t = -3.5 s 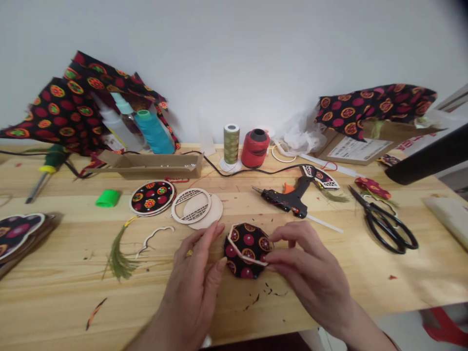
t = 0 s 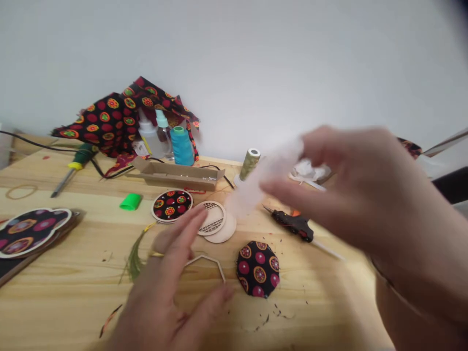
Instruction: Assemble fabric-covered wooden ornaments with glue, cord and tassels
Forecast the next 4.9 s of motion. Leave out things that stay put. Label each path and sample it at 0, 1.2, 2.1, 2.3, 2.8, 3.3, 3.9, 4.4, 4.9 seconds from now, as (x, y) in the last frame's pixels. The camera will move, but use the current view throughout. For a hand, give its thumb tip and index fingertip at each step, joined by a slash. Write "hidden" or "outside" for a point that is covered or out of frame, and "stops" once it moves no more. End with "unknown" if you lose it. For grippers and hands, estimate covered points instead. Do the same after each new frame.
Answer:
translucent glue bottle: (267, 177) hidden (300, 255) (298, 251) (295, 250) (300, 248) (299, 248) stops

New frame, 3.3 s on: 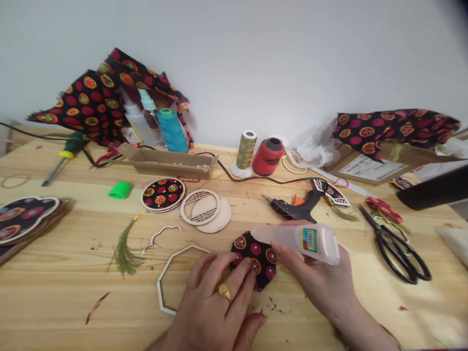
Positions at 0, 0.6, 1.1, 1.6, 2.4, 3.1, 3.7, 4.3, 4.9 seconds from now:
translucent glue bottle: (298, 240) (297, 240) (294, 242) (295, 243) (318, 236) (326, 249) (338, 273) (337, 291) (343, 302)
right hand: (277, 243)/(283, 232) (276, 243)/(282, 233) (273, 246)/(279, 233) (274, 245)/(279, 233) (299, 236)/(298, 248) (302, 252)/(308, 245) (311, 272)/(316, 263) (308, 291)/(314, 279) (309, 295)/(313, 283)

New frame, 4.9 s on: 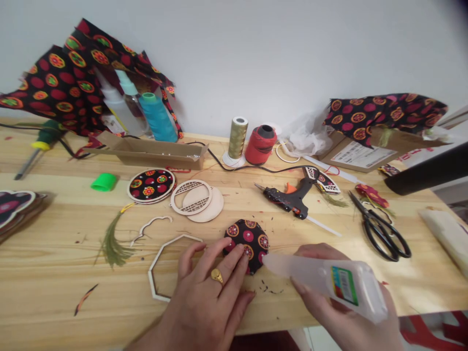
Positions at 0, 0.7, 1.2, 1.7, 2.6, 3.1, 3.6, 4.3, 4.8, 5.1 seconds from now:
translucent glue bottle: (329, 280) (348, 284) (313, 292) (300, 295) (331, 280) (270, 230) (268, 225) (273, 218) (274, 222) (277, 220)
left hand: (243, 280)/(253, 258) (243, 284)/(253, 259) (220, 297)/(231, 276) (221, 294)/(234, 269) (219, 295)/(233, 269) (221, 288)/(231, 263) stops
right hand: (297, 276)/(302, 265) (308, 275)/(315, 260) (281, 290)/(289, 268) (269, 295)/(274, 274) (295, 276)/(303, 260) (246, 240)/(251, 239) (248, 234)/(255, 240) (252, 228)/(259, 235) stops

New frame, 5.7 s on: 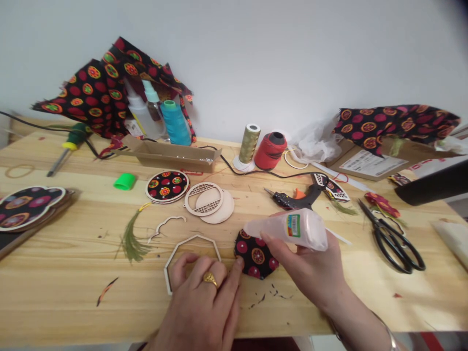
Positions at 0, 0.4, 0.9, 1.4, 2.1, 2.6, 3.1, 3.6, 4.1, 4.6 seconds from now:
translucent glue bottle: (288, 227) (290, 226) (294, 226) (289, 257) (304, 270) (294, 274) (310, 282) (332, 297) (347, 289) (315, 255)
left hand: (236, 288)/(244, 261) (236, 288)/(244, 261) (233, 285)/(242, 259) (220, 279)/(228, 252) (224, 283)/(239, 255) (221, 280)/(235, 254) (226, 283)/(243, 259) stops
right hand: (267, 234)/(273, 243) (267, 232)/(274, 240) (273, 231)/(273, 232) (266, 266)/(269, 253) (276, 276)/(282, 260) (268, 281)/(274, 261) (283, 285)/(288, 266) (304, 296)/(306, 277) (316, 289)/(321, 276) (289, 260)/(297, 244)

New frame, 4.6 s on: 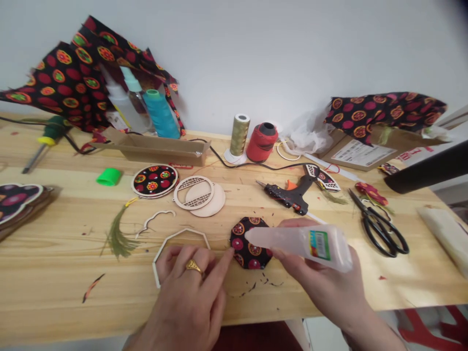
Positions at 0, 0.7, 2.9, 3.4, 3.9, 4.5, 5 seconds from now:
octagonal wooden frame: (181, 260) (181, 260) (181, 260) (181, 261) (181, 260) (240, 258) (256, 247)
translucent glue bottle: (302, 243) (293, 217) (335, 135) (283, 140) (283, 142) (287, 140) (287, 140)
right hand: (276, 249)/(284, 234) (271, 222)/(277, 214) (346, 122)/(338, 114) (277, 136)/(285, 129) (278, 137)/(298, 120) (270, 238)/(261, 245) (296, 261)/(284, 254)

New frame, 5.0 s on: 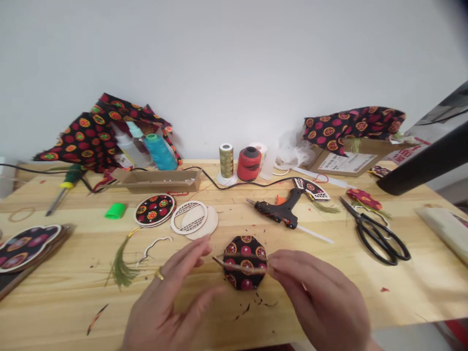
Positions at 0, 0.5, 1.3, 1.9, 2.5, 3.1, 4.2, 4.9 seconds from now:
octagonal wooden frame: (240, 266) (237, 281) (245, 257) stops
left hand: (212, 286)/(207, 245) (190, 282)/(207, 265) (221, 261)/(224, 268) (222, 263)/(220, 260) (230, 285)/(220, 234) (229, 278)/(216, 233) stops
right hand: (279, 277)/(264, 271) (284, 333)/(273, 297) (261, 238)/(256, 245) (263, 239)/(261, 244) (266, 282)/(271, 240) (266, 277)/(266, 241) (267, 296)/(270, 236) (268, 296)/(269, 239)

